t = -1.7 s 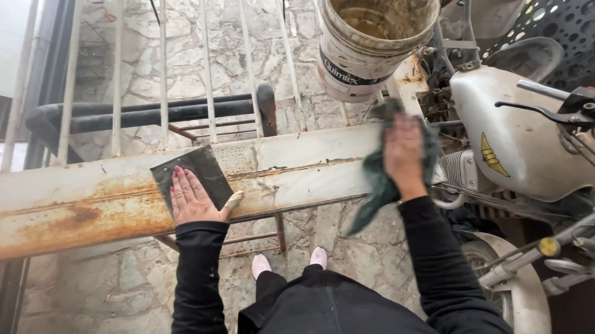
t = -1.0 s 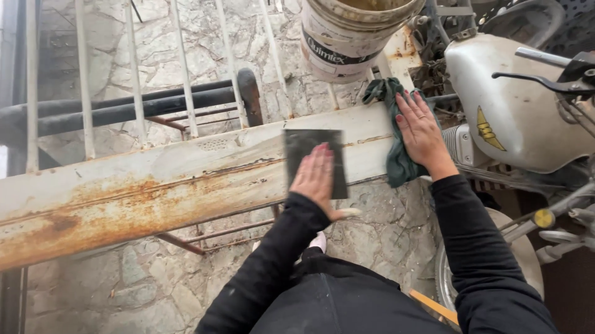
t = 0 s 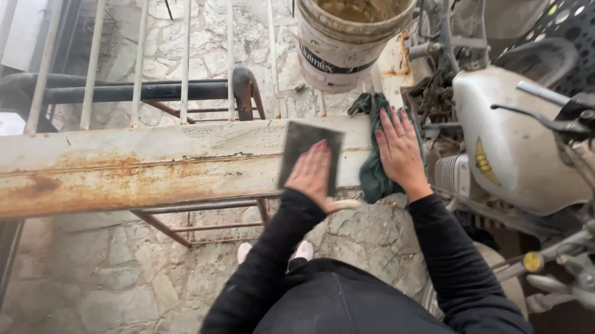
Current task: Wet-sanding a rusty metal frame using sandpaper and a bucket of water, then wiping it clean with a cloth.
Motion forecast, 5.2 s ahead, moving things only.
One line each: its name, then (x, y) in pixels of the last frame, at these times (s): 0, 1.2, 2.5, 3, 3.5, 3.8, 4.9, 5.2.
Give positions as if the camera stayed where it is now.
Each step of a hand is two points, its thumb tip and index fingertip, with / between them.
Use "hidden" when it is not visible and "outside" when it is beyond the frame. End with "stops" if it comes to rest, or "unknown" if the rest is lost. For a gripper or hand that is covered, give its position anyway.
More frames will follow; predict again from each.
dark square sandpaper sheet: (311, 158) (306, 155) (287, 170) (277, 167) (202, 176) (243, 165) (177, 169) (212, 168)
left hand: (339, 209)/(320, 149) (333, 190)/(311, 140) (226, 107)/(260, 100) (321, 199)/(290, 155) (273, 185)/(228, 153) (300, 186)/(266, 149) (258, 191)/(214, 151) (273, 199)/(236, 155)
right hand: (378, 133)/(383, 110) (377, 133)/(383, 111) outside (375, 165)/(424, 129) (390, 142)/(440, 112) (377, 128)/(413, 105) (372, 128)/(409, 109) (373, 128)/(410, 110)

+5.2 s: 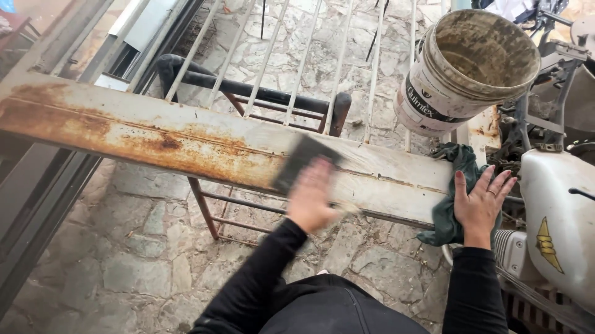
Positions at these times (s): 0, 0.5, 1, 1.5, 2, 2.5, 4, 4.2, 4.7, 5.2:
dark square sandpaper sheet: (308, 168) (263, 159) (342, 165) (356, 158) (371, 187) (364, 147) (375, 170) (370, 165) (383, 184) (353, 153)
left hand: (355, 210)/(329, 163) (326, 200)/(293, 154) (382, 219)/(363, 164) (379, 215)/(379, 163) (393, 258)/(396, 195) (396, 205)/(395, 151) (401, 228)/(407, 172) (398, 217)/(403, 166) (415, 229)/(415, 171) (394, 192)/(383, 143)

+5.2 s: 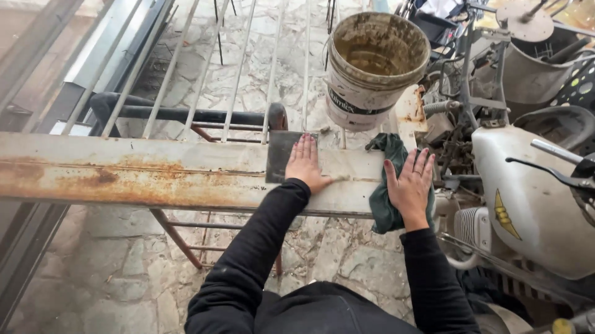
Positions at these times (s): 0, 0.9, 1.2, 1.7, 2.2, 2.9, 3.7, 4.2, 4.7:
dark square sandpaper sheet: (292, 158) (257, 163) (256, 162) (272, 180) (248, 168) (263, 170) (221, 175) (186, 175) (241, 180)
left hand: (338, 189)/(319, 144) (309, 196)/(288, 150) (306, 198)/(287, 151) (302, 217)/(290, 165) (289, 210)/(278, 159) (281, 233)/(297, 178) (259, 225)/(255, 171) (251, 201)/(220, 159) (286, 207)/(254, 162)

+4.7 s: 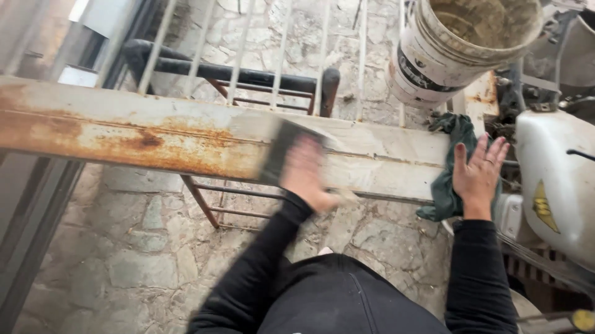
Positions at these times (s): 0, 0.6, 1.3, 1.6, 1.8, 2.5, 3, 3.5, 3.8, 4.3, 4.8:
dark square sandpaper sheet: (293, 156) (232, 149) (296, 170) (339, 176) (261, 170) (255, 178) (308, 181) (353, 188) (290, 189) (357, 198) (351, 196)
left hand: (341, 189)/(307, 138) (309, 168)/(264, 128) (347, 210)/(321, 158) (382, 232)/(355, 169) (328, 212)/(292, 158) (325, 215)/(285, 165) (362, 225)/(334, 172) (382, 224)/(379, 180) (330, 221)/(317, 173) (375, 234)/(372, 182) (365, 227)/(371, 177)
right hand: (458, 143)/(487, 132) (460, 143)/(487, 132) (459, 144)/(485, 133) (459, 143)/(485, 132) (460, 144)/(486, 133) (459, 143)/(485, 131) (458, 141)/(482, 133) (457, 143)/(482, 133) (459, 141)/(484, 132) (458, 142)/(483, 134) (437, 150)/(483, 129)

